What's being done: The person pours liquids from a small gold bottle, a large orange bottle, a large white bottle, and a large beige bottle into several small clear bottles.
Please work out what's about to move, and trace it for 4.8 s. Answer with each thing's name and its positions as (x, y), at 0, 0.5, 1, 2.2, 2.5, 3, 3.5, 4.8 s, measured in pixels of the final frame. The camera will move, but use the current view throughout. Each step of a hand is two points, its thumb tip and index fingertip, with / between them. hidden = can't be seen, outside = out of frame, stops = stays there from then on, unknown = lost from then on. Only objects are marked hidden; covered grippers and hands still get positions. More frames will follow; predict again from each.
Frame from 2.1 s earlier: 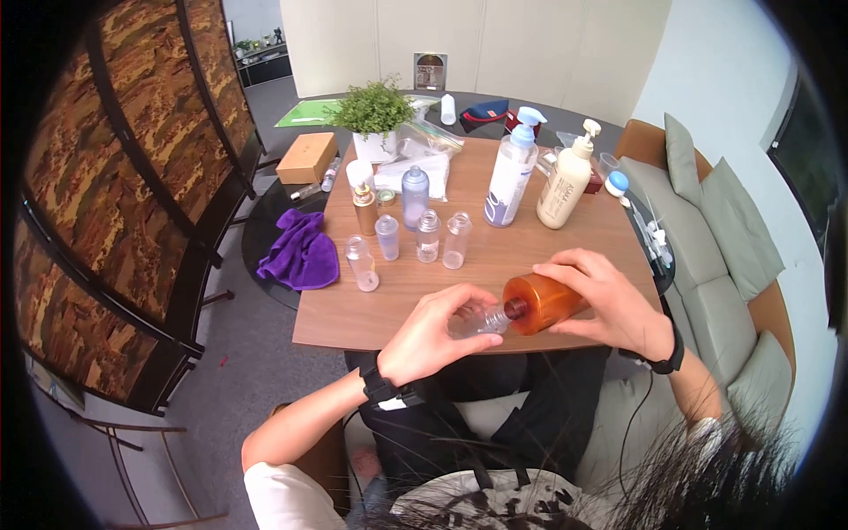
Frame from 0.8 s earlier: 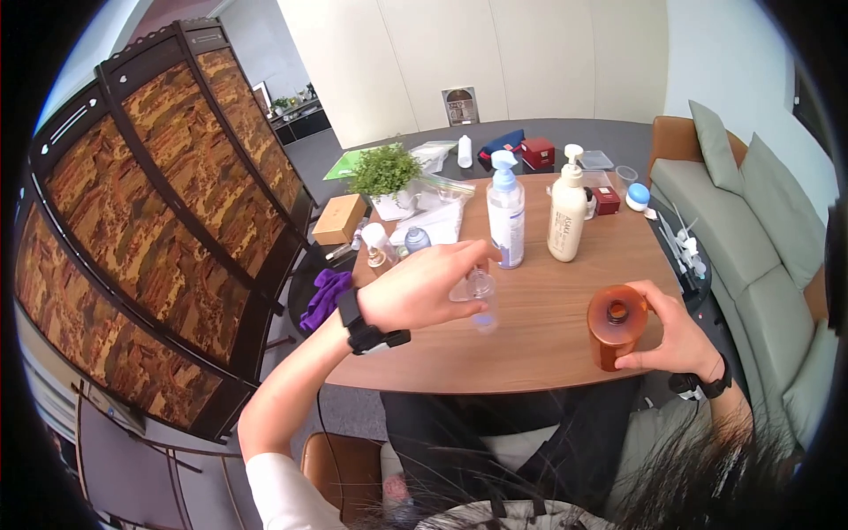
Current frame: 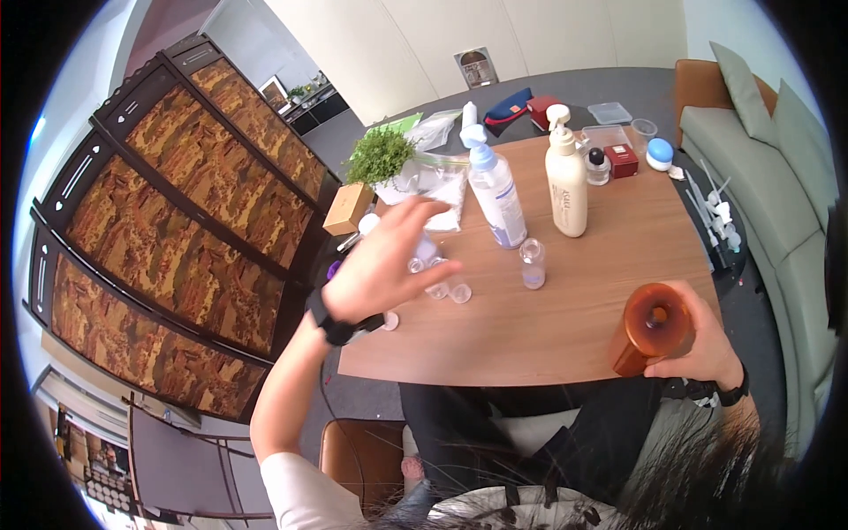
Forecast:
large orange bottle: (651, 329) (650, 333) (657, 343) (649, 346) (639, 339) (639, 342) (642, 346) (583, 333)
small clear bottle with yellow label: (390, 319) (374, 313) (489, 280) (493, 265) stops
small clear bottle: (452, 284) (452, 284) hidden (461, 285) (483, 423) hidden hidden (515, 362)
left hand: (454, 268)/(443, 211) (372, 318)/(354, 300) (476, 290)/(483, 258) (453, 306)/(448, 273) (465, 435)/(507, 404) (449, 529)/(469, 514) (504, 472)/(539, 453) (532, 384)/(517, 346)
right hand: (643, 378)/(651, 289) (645, 382)/(653, 293) (647, 396)/(657, 302) (639, 399)/(647, 308) (634, 393)/(641, 304) (636, 391)/(640, 303) (630, 396)/(634, 311) (609, 361)/(567, 306)

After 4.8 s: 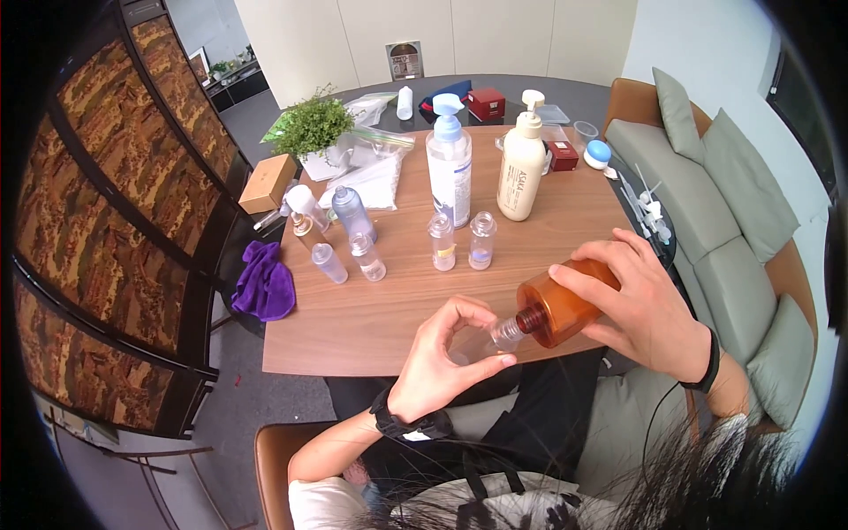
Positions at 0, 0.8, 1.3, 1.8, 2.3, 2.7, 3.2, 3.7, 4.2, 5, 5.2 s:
large orange bottle: (567, 302) (575, 274) (547, 290) (571, 296) (605, 324) (591, 331) (539, 340) (523, 328) (527, 302) (515, 317) (511, 326)
small clear bottle: (485, 342) (488, 337) (479, 333) (393, 257) (403, 251) stops
small clear bottle: (367, 257) (367, 257) (367, 257) (367, 257) (367, 257) (367, 261) (445, 365) (453, 363) (452, 358) (448, 358) (441, 353)
left hand: (510, 362)/(488, 323) (509, 353)/(486, 320) (498, 350)/(478, 303) (396, 265)/(385, 218) (387, 253)/(373, 208) (360, 268)/(349, 237) (450, 390)/(442, 343) (469, 390)/(455, 346) (468, 384)/(449, 343) (465, 382)/(450, 342) (454, 374)/(435, 333)
right hand: (588, 330)/(558, 274) (591, 298)/(546, 272) (566, 316)/(538, 260) (568, 342)/(578, 259) (595, 375)/(614, 284) (582, 386)/(603, 287) (545, 379)/(540, 300) (549, 354)/(509, 303) (550, 322)/(493, 300) (543, 338)/(493, 295) (532, 355)/(509, 288)

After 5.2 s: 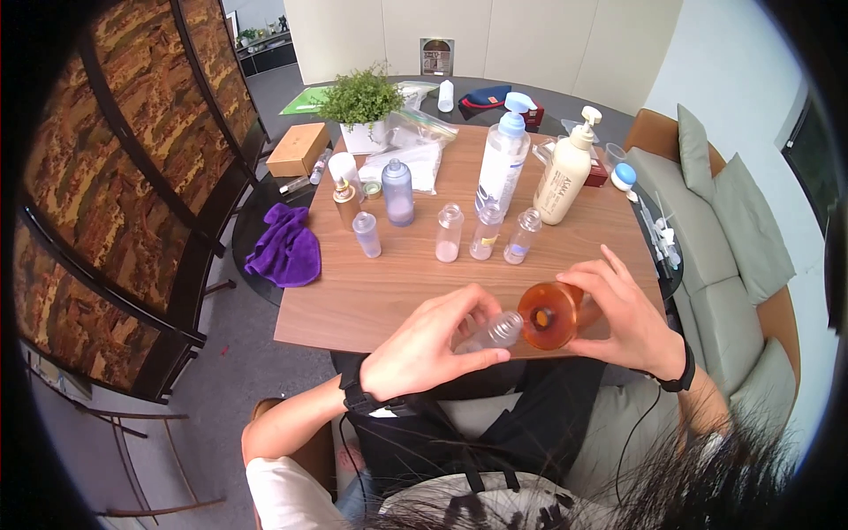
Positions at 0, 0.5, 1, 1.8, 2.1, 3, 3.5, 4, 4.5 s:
large orange bottle: (556, 315) (597, 327) (615, 330) (580, 316) (555, 313) (569, 291) (572, 286) (573, 282) (551, 307)
small clear bottle: (490, 334) (409, 235) (420, 229) stops
small frosted bluish bottle: (367, 235) (367, 235) (367, 235) (454, 294) (483, 334) (486, 337) stops
left hand: (504, 355)/(488, 314) (408, 245)/(399, 215) (386, 228)/(372, 186) (455, 322)/(456, 278) (488, 355)/(495, 321) (496, 356)/(491, 324) (499, 360)/(494, 328) (500, 362)/(493, 328) (498, 362)/(502, 323)
right hand: (570, 345)/(563, 278) (586, 368)/(599, 295) (605, 369)/(619, 299) (575, 353)/(588, 279) (564, 344)/(558, 280) (574, 318)/(541, 282) (578, 312)/(540, 286) (576, 315)/(538, 291) (569, 334)/(545, 280)

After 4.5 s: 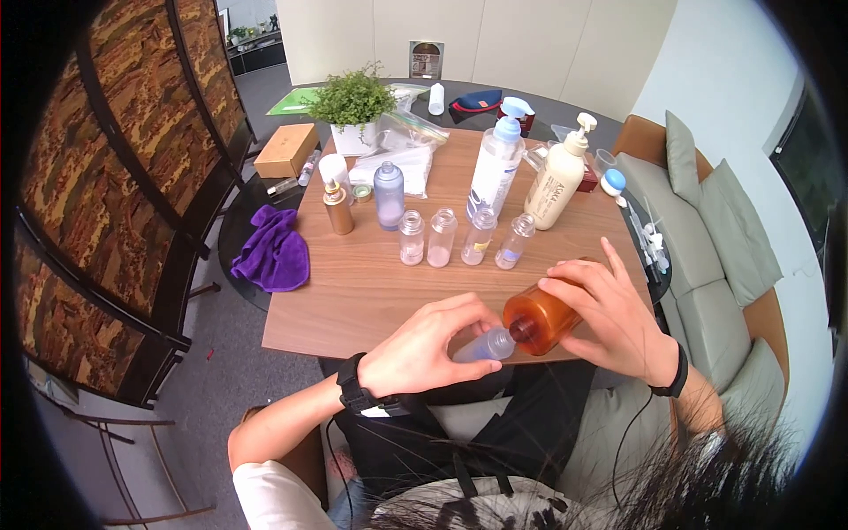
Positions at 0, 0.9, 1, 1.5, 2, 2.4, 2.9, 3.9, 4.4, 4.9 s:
large orange bottle: (547, 313) (579, 317) (580, 317) (518, 322) (506, 322) (505, 331) (502, 334) (525, 330) (549, 335) (518, 323)
small clear bottle: (412, 238) (412, 238) (412, 238) (412, 238) (412, 238) (412, 238) (412, 238) (412, 238) (420, 239) (452, 283)
small frosted bluish bottle: (485, 347) (368, 245) (369, 245) (445, 282) (460, 303) (455, 303) (452, 308) (376, 244) (380, 239) (387, 232)
left hand: (495, 368)/(498, 329) (375, 252)/(363, 223) (374, 251)/(360, 222) (442, 302)/(432, 247) (441, 323)/(470, 288) (429, 327)/(480, 303) (432, 334)/(477, 307) (381, 249)/(370, 200) (415, 246)/(403, 214) (431, 327)/(448, 262)
right hand: (564, 339)/(542, 286) (568, 355)/(583, 289) (568, 356)/(583, 289) (523, 366)/(528, 289) (508, 365)/(511, 289) (506, 373)/(508, 300) (501, 376)/(504, 302) (521, 371)/(534, 295) (540, 381)/(559, 300) (518, 371)/(530, 291)

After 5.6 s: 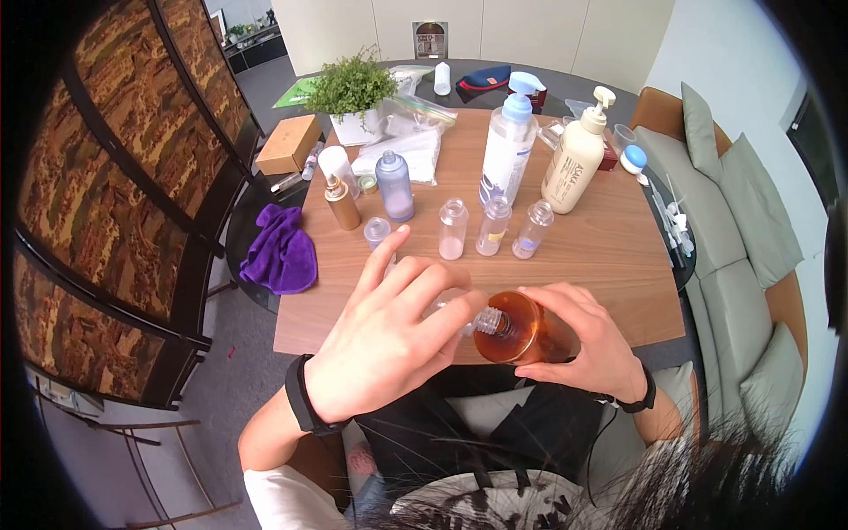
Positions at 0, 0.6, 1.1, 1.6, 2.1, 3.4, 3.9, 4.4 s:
large orange bottle: (523, 330) (525, 336) (524, 337) (525, 330) (552, 335) (595, 340) (560, 330) (537, 338)
small clear bottle: (453, 229) (453, 229) (453, 229) (453, 229) (453, 229) (484, 243) (471, 297) (489, 310)
small clear bottle: (464, 314) (432, 298) (433, 297) (430, 268) (416, 228) hidden (441, 225) (441, 225)
left hand: (438, 337)/(476, 305) (445, 350)/(489, 320) (446, 345)/(488, 316) (425, 287)/(419, 227) (410, 233)/(408, 186) (465, 262)/(458, 211) (472, 328)/(471, 263) (461, 335)/(508, 299)
right hand: (519, 373)/(523, 292) (514, 378)/(519, 300) (515, 381)/(520, 301) (521, 379)/(536, 295) (544, 384)/(562, 295) (612, 382)/(592, 277) (560, 377)/(568, 289) (533, 383)/(543, 302)

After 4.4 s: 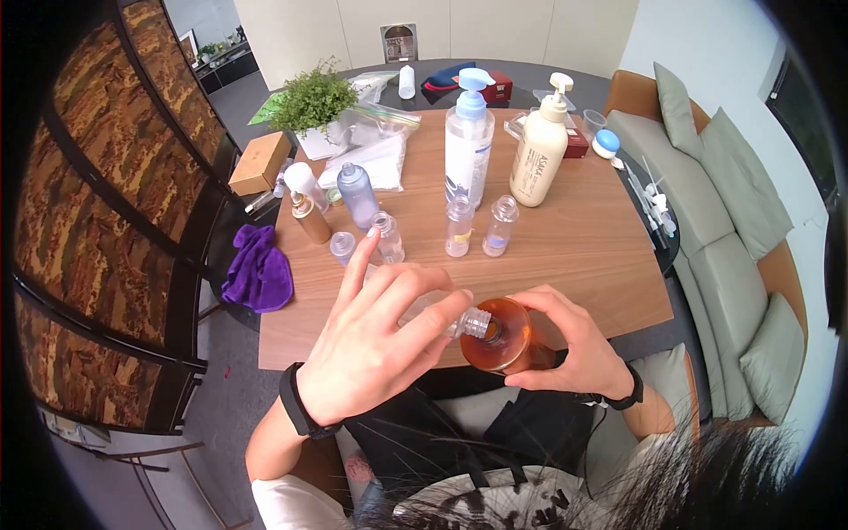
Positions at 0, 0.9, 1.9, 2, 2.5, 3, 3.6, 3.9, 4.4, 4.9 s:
large orange bottle: (506, 338) (504, 342) (565, 338) (574, 340) (595, 341) (604, 337) (544, 354) (533, 366) stops
small clear bottle with yellow label: (458, 227) (458, 227) (458, 227) (458, 227) (458, 227) (466, 227) (432, 340) (467, 358) (449, 349) (433, 345)
small clear bottle: (444, 315) (415, 302) (427, 250) (432, 244) (431, 242) (435, 235) stops
left hand: (426, 341)/(465, 302) (423, 352)/(465, 319) (421, 273)/(425, 219) (424, 254)/(433, 202) (419, 239)/(431, 187) (462, 235)/(468, 196) (454, 382)/(411, 301) (471, 380)/(478, 341) (453, 373)/(487, 352) (465, 393)/(491, 360)
right hand: (506, 384)/(509, 301) (497, 386)/(500, 307) (552, 390)/(575, 299) (559, 394)/(583, 301) (579, 395)/(603, 298) (589, 390)/(612, 294) (547, 402)/(558, 317) (535, 408)/(539, 330) (526, 407)/(526, 334) (521, 410)/(520, 337)

